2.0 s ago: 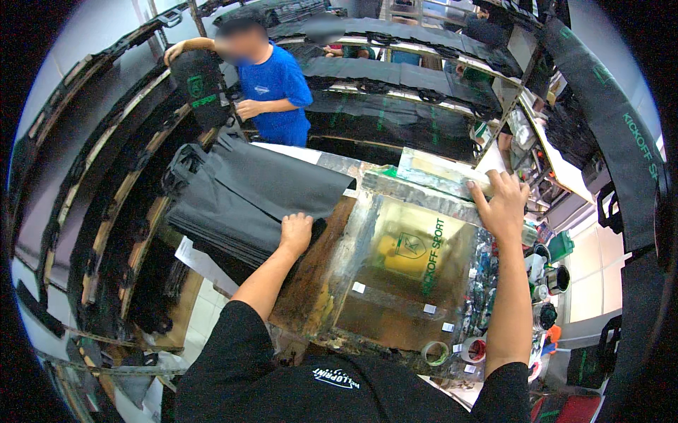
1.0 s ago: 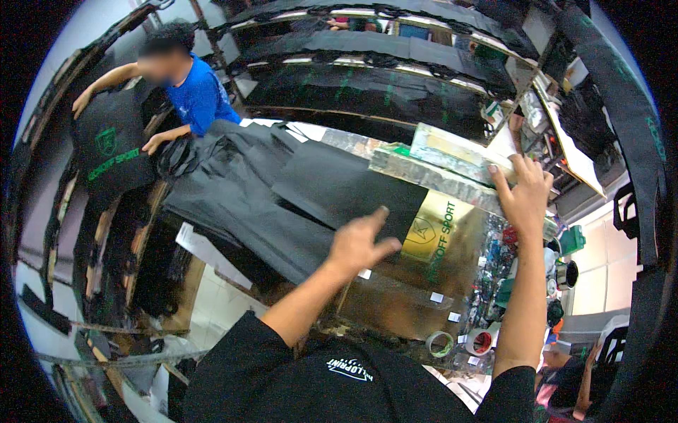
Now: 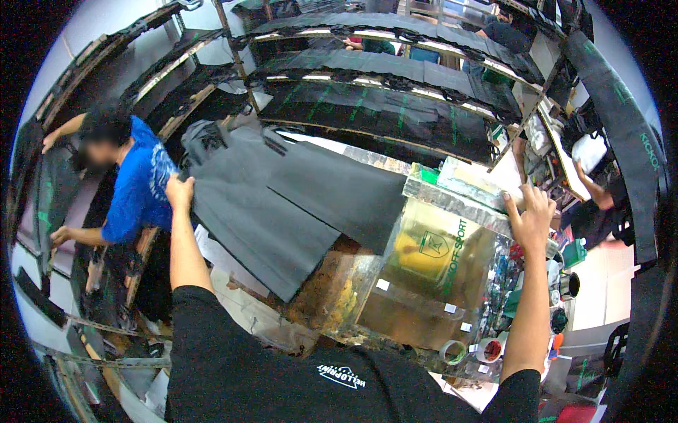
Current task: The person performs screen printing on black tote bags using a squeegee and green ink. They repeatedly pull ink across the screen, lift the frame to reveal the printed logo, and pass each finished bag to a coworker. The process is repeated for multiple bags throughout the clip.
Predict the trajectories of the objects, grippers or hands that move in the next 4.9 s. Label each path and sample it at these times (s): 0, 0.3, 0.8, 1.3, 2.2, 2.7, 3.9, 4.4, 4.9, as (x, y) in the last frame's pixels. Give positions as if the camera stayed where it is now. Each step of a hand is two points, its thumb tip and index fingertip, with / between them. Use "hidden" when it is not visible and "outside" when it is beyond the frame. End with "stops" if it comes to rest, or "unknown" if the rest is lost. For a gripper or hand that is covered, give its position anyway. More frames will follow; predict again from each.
wooden squeegee: (477, 184) (477, 185) (474, 189) (475, 185) (475, 187) (476, 186) (477, 180) (473, 195) (463, 229)
screen printing frame with green ink: (462, 205) (464, 204) (461, 210) (460, 206) (460, 209) (461, 211) (465, 204) (460, 213) (459, 222)
black tote bag: (335, 195) (327, 188) (322, 183) (328, 145) (408, 245) (419, 248) (430, 255) (429, 254) (369, 221)
black tote bag: (263, 231) (270, 218) stops
left hand: (194, 179)/(183, 176) (231, 184)/(208, 164) (335, 218)/(345, 202) (281, 129)/(294, 115) (420, 286)/(430, 274) (425, 311)/(433, 277) (436, 334)/(441, 298) (435, 315)/(438, 275) (387, 236)/(401, 236)
right hand: (508, 198)/(523, 190) (507, 197)/(522, 192) (498, 199)/(515, 193) (500, 195)/(516, 191) (498, 197)/(515, 193) (501, 194)/(517, 190) (501, 188)/(517, 186) (495, 206)/(513, 199) (480, 245)/(497, 224)

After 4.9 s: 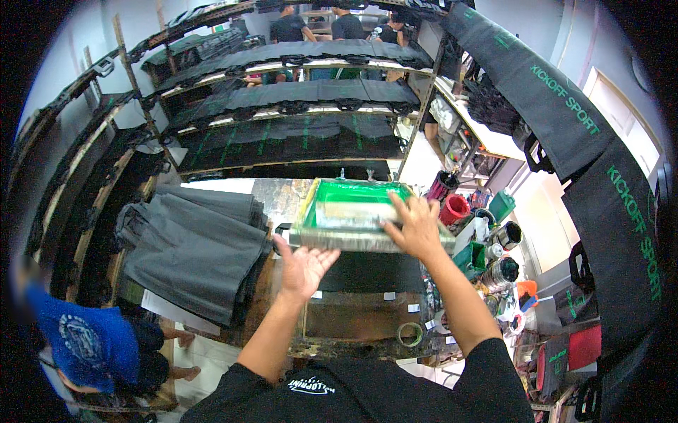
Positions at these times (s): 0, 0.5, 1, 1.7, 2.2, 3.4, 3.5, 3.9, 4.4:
wooden squeegee: (360, 215) (354, 264) (356, 281) (345, 200) (349, 201) (353, 277) (352, 286) (354, 292) (350, 300)
screen printing frame with green ink: (360, 211) (358, 240) (357, 243) (355, 256) (357, 244) stops
left hand: (286, 241)/(310, 242) (292, 284)/(317, 290) (295, 290)/(311, 300) (293, 298)/(302, 321) (339, 216)/(322, 200) (339, 285)/(321, 275) (338, 295)/(321, 284) (338, 301)/(324, 287) (307, 317)/(294, 292)
right hand: (383, 224)/(393, 199) (378, 272)/(375, 255) (380, 289)/(377, 271) (363, 207)/(361, 190) (365, 204)/(362, 198) (383, 282)/(379, 272) (383, 291)/(379, 281) (384, 297)/(379, 285) (375, 313)/(372, 298)

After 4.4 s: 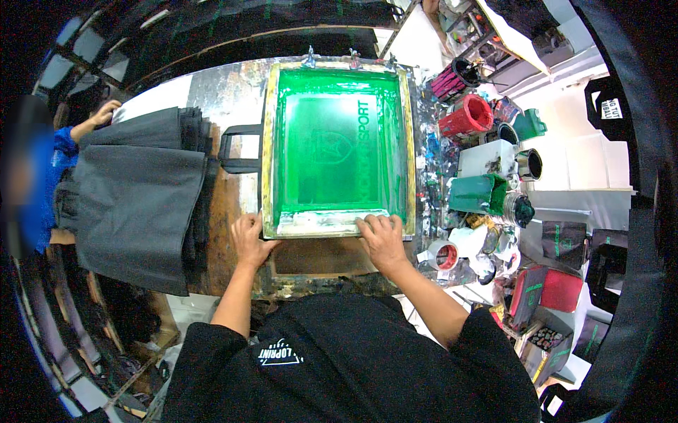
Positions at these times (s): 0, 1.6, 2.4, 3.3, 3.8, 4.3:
wooden squeegee: (331, 223) (338, 23) (334, 39) (334, 49) stops
screen printing frame with green ink: (339, 150) (343, 73) (333, 73) (343, 77) stops
black tote bag: (242, 149) (341, 150) (154, 198) (40, 216) stops
black tote bag: (138, 215) (138, 215) (138, 215) (148, 210) (131, 190) (128, 188)
left hand: (280, 240)/(261, 212) (279, 206)/(260, 197) (74, 220)/(69, 210) (162, 278)/(156, 249) (150, 238)/(143, 231) (156, 244)/(152, 236)
right hand: (362, 239)/(358, 222) (372, 23)/(415, 16) (384, 45)/(421, 37) (394, 52)/(427, 45) stops

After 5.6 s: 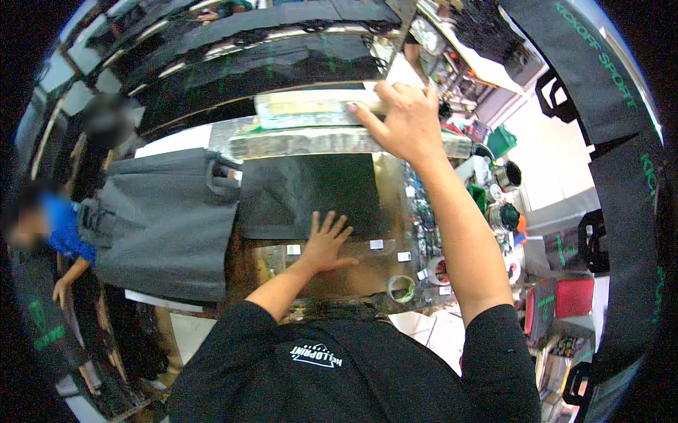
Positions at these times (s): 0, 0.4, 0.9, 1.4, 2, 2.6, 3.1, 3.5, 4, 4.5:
wooden squeegee: (323, 108) (327, 94) (322, 93) (318, 111) (337, 216) (326, 176) (327, 132) (328, 136) (333, 136) (337, 172)
screen printing frame with green ink: (337, 142) (334, 129) (333, 125) (334, 140) (336, 185) (336, 189) (336, 194) (339, 185) stops
black tote bag: (309, 197) (332, 197) (339, 190) (253, 188) stops
left hand: (355, 260)/(350, 226) (380, 268)/(374, 229) (383, 277)/(376, 234) (302, 219)/(301, 189) (261, 249)/(288, 249) (263, 253)/(286, 258) (271, 255)/(295, 281) (321, 149)/(301, 138) (320, 141)/(301, 136) (323, 178)/(302, 173)
right hand: (351, 109)/(379, 97) (346, 92)/(377, 82) (352, 93)/(384, 86) (354, 118)/(378, 101) (373, 228)/(371, 204) (358, 184)/(355, 168) (352, 142)/(351, 121) (354, 135)/(350, 129) (361, 145)/(360, 134) (368, 178)/(364, 166)

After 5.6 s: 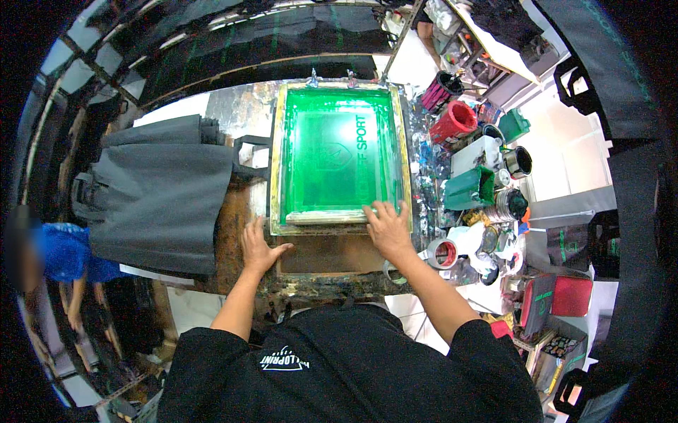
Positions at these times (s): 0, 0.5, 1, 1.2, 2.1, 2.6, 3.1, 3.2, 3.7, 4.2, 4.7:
wooden squeegee: (337, 218) (332, 220) (333, 112) (330, 71) (327, 55) (334, 64) (326, 68) (327, 68) (325, 68) (327, 65) (331, 58)
screen printing frame with green ink: (340, 157) (341, 159) (344, 128) (343, 107) (337, 94) (343, 94) (339, 95) (338, 97) stops
black tote bag: (252, 159) (252, 159) (252, 159) (252, 159) (310, 157) (151, 174) (55, 221) stops
black tote bag: (157, 206) (157, 206) (157, 206) (157, 206) (157, 206) (157, 206) (157, 206) (171, 213) (238, 195) (304, 173) (319, 179)
left hand: (288, 245)/(262, 216) (281, 244)/(265, 220) (264, 154)/(234, 135) (278, 145)/(227, 127) (239, 133)/(232, 129) (83, 208)/(81, 205) (206, 276)/(185, 246) (199, 269)/(189, 241) (307, 234)/(313, 210) (359, 191)/(361, 170) (363, 230)/(358, 203)
right hand: (368, 225)/(363, 206) (367, 229)/(360, 211) (371, 120)/(390, 95) (360, 76)/(393, 62) (363, 54)/(396, 49) (372, 70)/(397, 53) (373, 72)/(398, 56) (372, 73)/(395, 58) (367, 72)/(392, 56) (363, 65)/(392, 56) (362, 57)/(394, 53)

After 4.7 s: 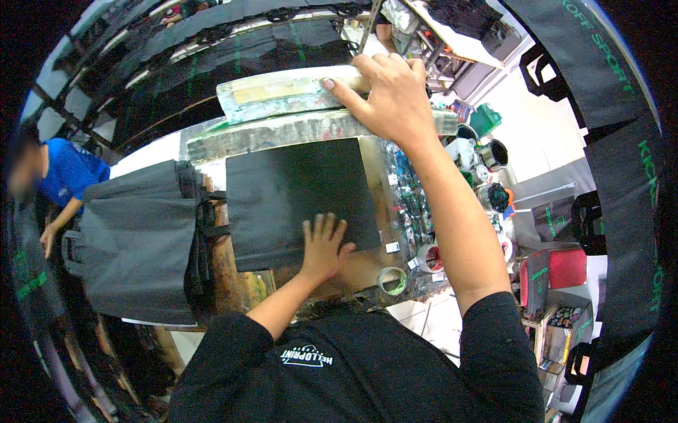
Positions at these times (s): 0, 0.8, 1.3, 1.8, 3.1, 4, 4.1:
wooden squeegee: (297, 91) (295, 95) (292, 109) (316, 210) (295, 122) (298, 129) (300, 135)
screen printing frame with green ink: (307, 129) (307, 132) (311, 136) (316, 179) (317, 190) stops
black tote bag: (300, 203) (319, 193) (233, 191) stops
left hand: (352, 248)/(342, 222) (356, 228)/(348, 204) (312, 219)/(290, 188) (245, 256)/(278, 249) (251, 259)/(285, 274) (285, 136)/(263, 136) (286, 142)/(265, 142)
right hand: (328, 87)/(359, 75) (327, 86)/(357, 69) (330, 108)/(358, 89) (355, 216)/(347, 192) (323, 128)/(318, 106) (327, 131)/(326, 123) (329, 136)/(328, 128)

